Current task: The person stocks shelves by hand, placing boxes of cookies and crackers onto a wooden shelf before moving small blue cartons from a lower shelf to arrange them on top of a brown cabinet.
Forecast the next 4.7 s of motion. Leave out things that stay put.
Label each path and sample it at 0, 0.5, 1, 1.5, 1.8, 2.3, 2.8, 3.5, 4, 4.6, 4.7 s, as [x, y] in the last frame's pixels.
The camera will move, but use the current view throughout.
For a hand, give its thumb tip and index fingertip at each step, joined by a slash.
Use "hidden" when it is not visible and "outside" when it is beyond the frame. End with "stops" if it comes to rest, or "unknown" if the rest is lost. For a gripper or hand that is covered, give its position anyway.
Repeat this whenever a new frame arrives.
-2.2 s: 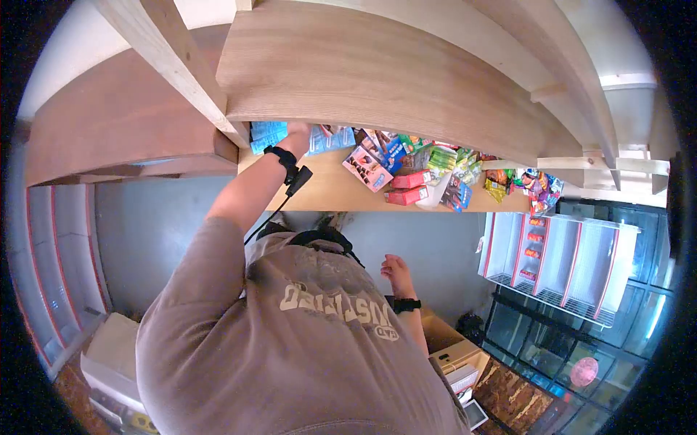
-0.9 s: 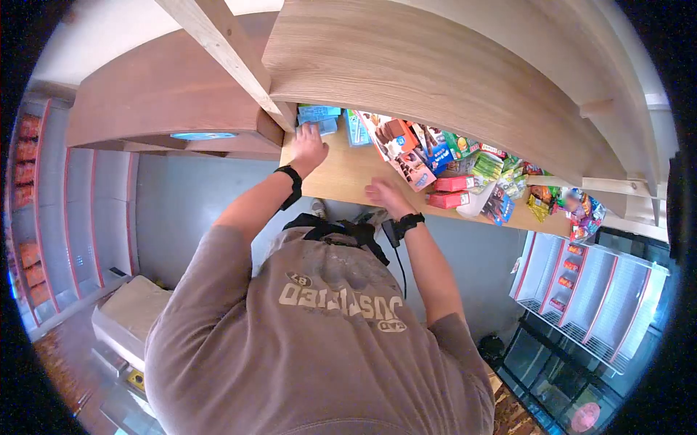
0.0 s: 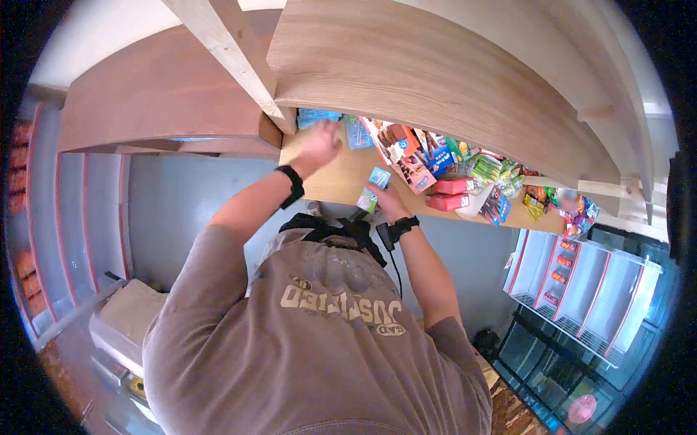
small blue drink carton: [375, 188] [385, 208] [387, 190] [386, 188] [387, 189] [385, 193] [386, 190] [225, 215] [90, 145] [106, 98] [105, 99]
small blue drink carton: [315, 119] [332, 119] [329, 136] [344, 151] [333, 173] [304, 208] [252, 270] [192, 280] [110, 250] [52, 166] [53, 156]
small blue drink carton: [315, 112] [324, 119] [331, 125] [337, 140] [329, 160] [299, 196] [243, 266] [190, 278] [112, 244] [51, 162] [52, 153]
left hand: [342, 143]/[336, 132] [320, 117]/[320, 111] [322, 135]/[317, 117] [333, 170]/[335, 133] [321, 183]/[329, 149] [308, 217]/[298, 181] [261, 276]/[237, 256] [210, 285]/[187, 273] [128, 249]/[112, 238] [66, 166]/[50, 161] [67, 157]/[50, 153]
right hand: [368, 183]/[369, 182] [376, 208]/[381, 203] [380, 197]/[392, 188] [378, 199]/[392, 189] [377, 198]/[390, 184] [375, 201]/[384, 183] [378, 200]/[384, 187] [229, 223]/[225, 213] [84, 158]/[89, 150] [102, 109]/[106, 92] [100, 110]/[105, 93]

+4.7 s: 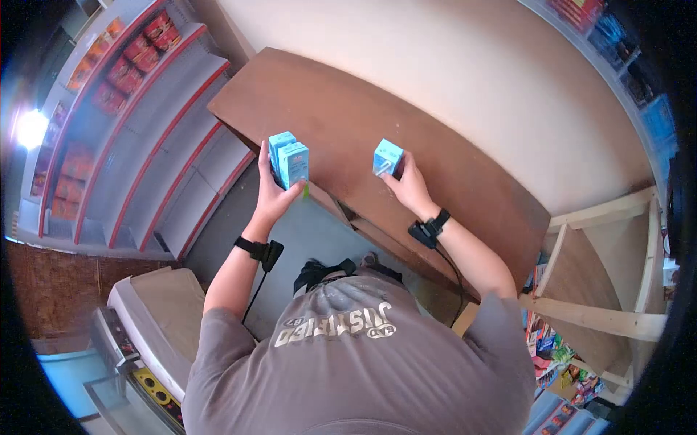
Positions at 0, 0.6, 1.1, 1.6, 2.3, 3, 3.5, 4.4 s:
small blue drink carton: [387, 158] [354, 134] [327, 121] [327, 121] [327, 121] [327, 121] [327, 121] [322, 118]
small blue drink carton: [294, 167] [276, 124] [273, 125] [268, 131] [275, 134] [284, 110] [275, 102] [267, 98]
small blue drink carton: [280, 151] [268, 112] [274, 110] [267, 120] [265, 110] [264, 100] stops
left hand: [303, 182]/[266, 140] [281, 131]/[259, 104] [275, 131]/[274, 106] [262, 117]/[271, 111] unknown
right hand: [385, 172]/[396, 155] [343, 144]/[355, 134] [289, 141]/[302, 128] [271, 133]/[277, 129] [291, 119]/[276, 123] [281, 120]/[294, 105] [276, 113]/[286, 100] [314, 124]/[331, 121]

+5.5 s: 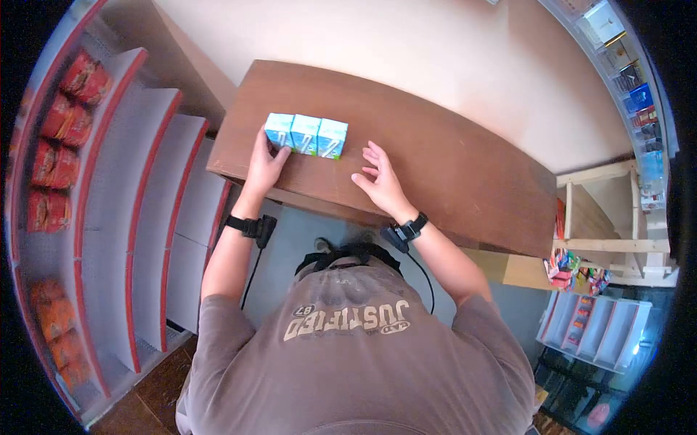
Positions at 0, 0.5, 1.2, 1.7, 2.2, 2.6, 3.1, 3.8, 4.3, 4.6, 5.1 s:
shrink-wrapped pack of blue cartons: hidden hidden [546, 227] [546, 227] [546, 227] hidden hidden hidden hidden [541, 238] [543, 270]
left hand: [289, 147]/[275, 121] [333, 225]/[327, 220] [336, 279]/[335, 268] [401, 288]/[399, 278] [428, 278]/[423, 271] [441, 264]/[436, 258] [416, 321]/[410, 316] [445, 330]/[438, 327] [450, 318]/[443, 315] [447, 321]/[440, 317] [492, 296]/[490, 288]
right hand: [354, 175]/[369, 142] [405, 226]/[412, 242] [428, 344]/[426, 342] [418, 363]/[414, 367] [455, 349]/[452, 352] [519, 291]/[519, 289] [527, 228]/[533, 219] [524, 227]/[530, 215] [528, 232]/[535, 220] [526, 238]/[536, 226] [529, 279]/[536, 267]

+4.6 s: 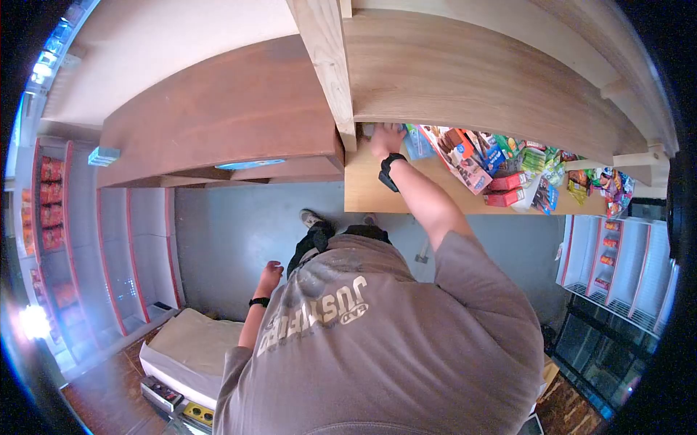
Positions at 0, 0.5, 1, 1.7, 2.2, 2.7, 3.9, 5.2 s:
shrink-wrapped pack of blue cartons: [376, 129] [382, 178] [383, 181] [379, 183] [397, 182] [402, 195] [246, 176] [132, 125]
left hand: [281, 267]/[279, 263] [310, 231]/[308, 222] [370, 195]/[361, 181] [360, 199]/[354, 186] [328, 208]/[329, 199] [355, 214]/[355, 191] [232, 196]/[223, 144] [155, 194]/[143, 188]
right hand: [363, 140]/[379, 117] [377, 198]/[392, 178] [393, 184]/[403, 181] [385, 188]/[383, 184] [404, 197]/[415, 170] [412, 205]/[411, 177] [266, 199]/[273, 140] [142, 129]/[135, 100]

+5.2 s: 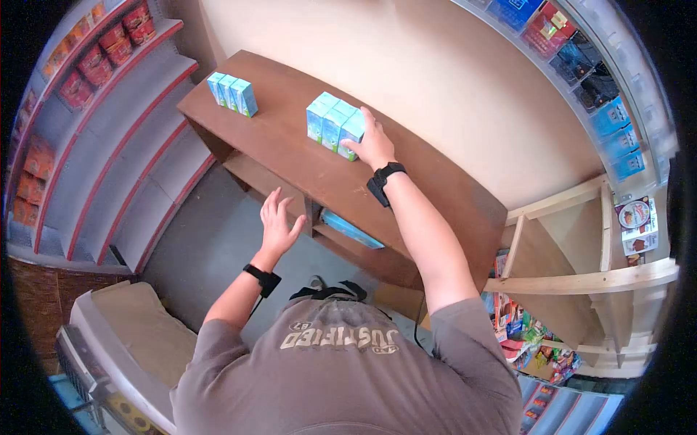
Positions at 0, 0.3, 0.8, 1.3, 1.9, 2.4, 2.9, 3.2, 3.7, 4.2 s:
shrink-wrapped pack of blue cartons: [488, 302] [488, 302] [488, 302] [488, 302] [488, 302] [488, 302] [489, 303] [492, 306] [491, 308] [484, 324]
left hand: [302, 218]/[292, 198] [283, 265]/[274, 250] [270, 300]/[271, 300] [320, 280]/[318, 279] [355, 328]/[351, 322] [444, 337]/[445, 324] [487, 312]/[494, 290] [487, 314]/[500, 293] [486, 316]/[495, 297] [477, 337]/[482, 315]
right hand: [346, 144]/[366, 109] [350, 146]/[369, 107] [409, 316]/[406, 319] [394, 386]/[390, 385] [384, 418]/[378, 417] [375, 420]/[371, 418] [394, 424]/[388, 421] [406, 417]/[401, 415] [432, 411]/[426, 408] [453, 397]/[448, 396]

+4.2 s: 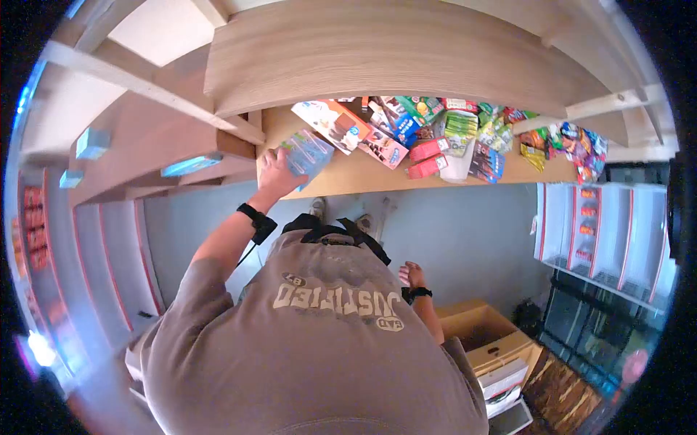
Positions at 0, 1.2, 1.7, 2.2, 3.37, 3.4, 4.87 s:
shrink-wrapped pack of blue cartons: [304, 157] [308, 179] [294, 194] [294, 195] [137, 107] stops
orange and white cookie box: [331, 124] [323, 140] stops
left hand: [304, 178]/[285, 150] [317, 210]/[294, 194] [243, 252]/[237, 241] [268, 313]/[268, 312] [206, 266]/[206, 265] [205, 265]/[205, 265] [184, 224]/[185, 222]
right hand: [409, 261]/[404, 261] [300, 195]/[308, 180] [289, 209]/[302, 183] [291, 208]/[294, 177] [136, 114]/[130, 90] [137, 111]/[131, 87] [278, 264]/[280, 269]

